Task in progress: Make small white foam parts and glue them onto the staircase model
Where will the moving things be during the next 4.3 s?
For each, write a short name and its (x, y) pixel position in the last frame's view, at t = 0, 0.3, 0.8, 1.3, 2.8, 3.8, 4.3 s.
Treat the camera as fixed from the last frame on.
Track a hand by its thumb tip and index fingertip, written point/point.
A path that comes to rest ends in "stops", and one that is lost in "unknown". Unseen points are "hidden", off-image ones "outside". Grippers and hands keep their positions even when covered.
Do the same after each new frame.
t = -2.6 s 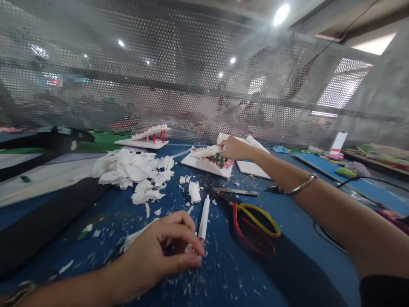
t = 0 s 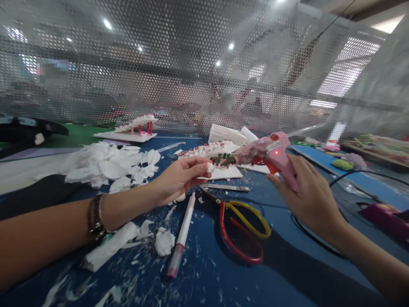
small red and white foam part: (210, 168) (214, 171) (213, 171) (215, 170) hidden hidden (236, 166)
pink hot glue gun: (267, 154) (267, 154) (268, 154) (269, 153) (298, 179) (305, 178) (305, 178)
left hand: (210, 167)/(210, 164) (213, 170)/(214, 167) (212, 168)/(214, 166) (214, 169)/(216, 167) (221, 164)/(224, 144) (219, 185)/(237, 159) (213, 163)/(224, 142)
right hand: (269, 174)/(273, 164) (270, 176)/(273, 161) (275, 174)/(272, 161) (274, 175)/(274, 162) (300, 178)/(308, 179) (222, 183)/(213, 184) (233, 170)/(228, 171)

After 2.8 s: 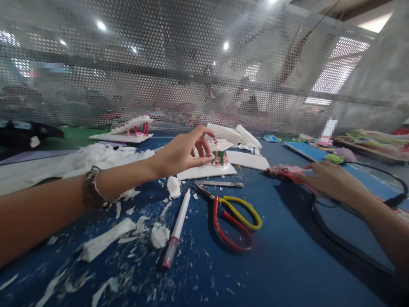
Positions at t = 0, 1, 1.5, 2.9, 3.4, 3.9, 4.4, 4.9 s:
foam staircase model with green pillars: (213, 160) (213, 160) (213, 160) (203, 159) (203, 160) (204, 160) (197, 167) (197, 167)
left hand: (213, 160)/(215, 141) (211, 180)/(228, 155) (205, 159)/(216, 139) (188, 180)/(197, 176) (189, 180)/(196, 176) (188, 180)/(196, 177) (184, 172)/(189, 171) (188, 256)/(187, 243)
right hand: (291, 172)/(299, 173) (214, 178)/(206, 180) (226, 166)/(221, 167) (227, 163)/(226, 163) (226, 163)/(226, 163) (226, 163)/(227, 163) (247, 152)/(237, 157) (240, 152)/(225, 154)

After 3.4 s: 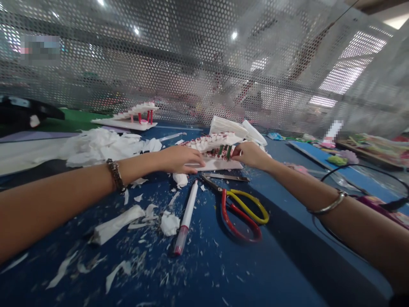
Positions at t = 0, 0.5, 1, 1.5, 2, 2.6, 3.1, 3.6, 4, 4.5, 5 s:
thin white tissue-like sheet: (180, 180) (180, 180) (180, 180) (180, 180) (180, 180) (179, 181) (156, 199) (159, 234) (178, 211) (169, 199) (183, 189)
left hand: (196, 172)/(203, 168) (196, 171)/(204, 169) (193, 163)/(197, 163) (201, 245)/(198, 232) (170, 238)/(176, 209) (151, 217)/(154, 209) (170, 235)/(172, 187) (171, 241)/(157, 237) (170, 251)/(157, 233) (149, 212)/(153, 184) (141, 195)/(120, 194)
right hand: (233, 157)/(233, 158) (233, 157)/(234, 157) (259, 147)/(248, 151) (255, 146)/(238, 147) (217, 175)/(208, 173) (168, 186)/(167, 178) (162, 195)/(170, 202) (164, 246)/(166, 238) (184, 209)/(198, 220) (187, 201)/(197, 214) (213, 172)/(222, 183)

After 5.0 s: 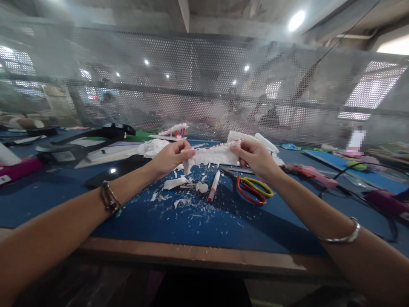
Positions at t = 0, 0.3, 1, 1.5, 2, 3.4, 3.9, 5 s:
thin white tissue-like sheet: (214, 157) (224, 152) (216, 158) (207, 172) (206, 171) (212, 177) (207, 172) (215, 174)
left hand: (198, 153)/(189, 154) (191, 149)/(191, 149) (216, 169)/(215, 180) (216, 161)/(204, 176) (210, 162)/(206, 177) (209, 162)/(207, 167) (215, 167)/(209, 173) (211, 164)/(210, 169)
right hand: (229, 148)/(234, 154) (240, 144)/(245, 150) (234, 153)/(232, 152) (207, 182)/(200, 181) (210, 172)/(213, 177) (215, 171)/(208, 169) (212, 171)/(213, 175) (216, 168)/(213, 171)

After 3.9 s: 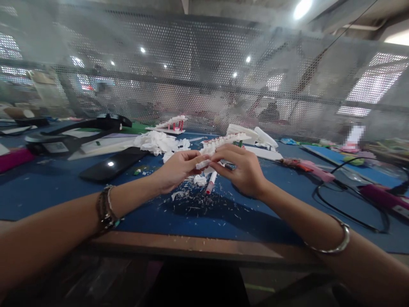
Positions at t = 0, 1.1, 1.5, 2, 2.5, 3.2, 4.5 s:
thin white tissue-like sheet: (205, 164) (213, 167) (211, 152) (208, 156) (216, 170) (213, 171) (218, 175)
right hand: (210, 163)/(211, 167) (214, 160)/(211, 163) (213, 159)/(214, 163) (216, 160)/(210, 160) (220, 162)/(211, 162) (212, 162)/(210, 165) (214, 163)/(212, 164)

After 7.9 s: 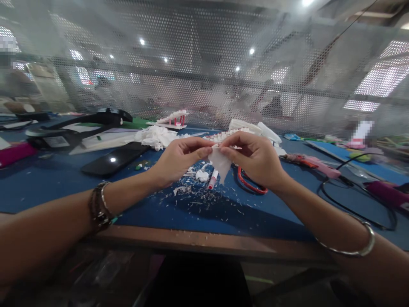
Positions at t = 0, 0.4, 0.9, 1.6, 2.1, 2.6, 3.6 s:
thin white tissue-like sheet: (220, 162) (220, 166) (219, 166) (214, 168) (218, 166) stops
left hand: (216, 151)/(219, 150) (218, 151)/(212, 152) (214, 152)/(219, 154) (215, 152)/(218, 156) (215, 153)/(219, 157) (217, 155)/(222, 162) (216, 159)/(220, 163)
right hand: (220, 151)/(221, 153) (218, 152)/(223, 154) (218, 152)/(222, 157) (216, 158)/(215, 149) (218, 155)/(212, 157) (217, 159)/(215, 158) (216, 156)/(217, 159)

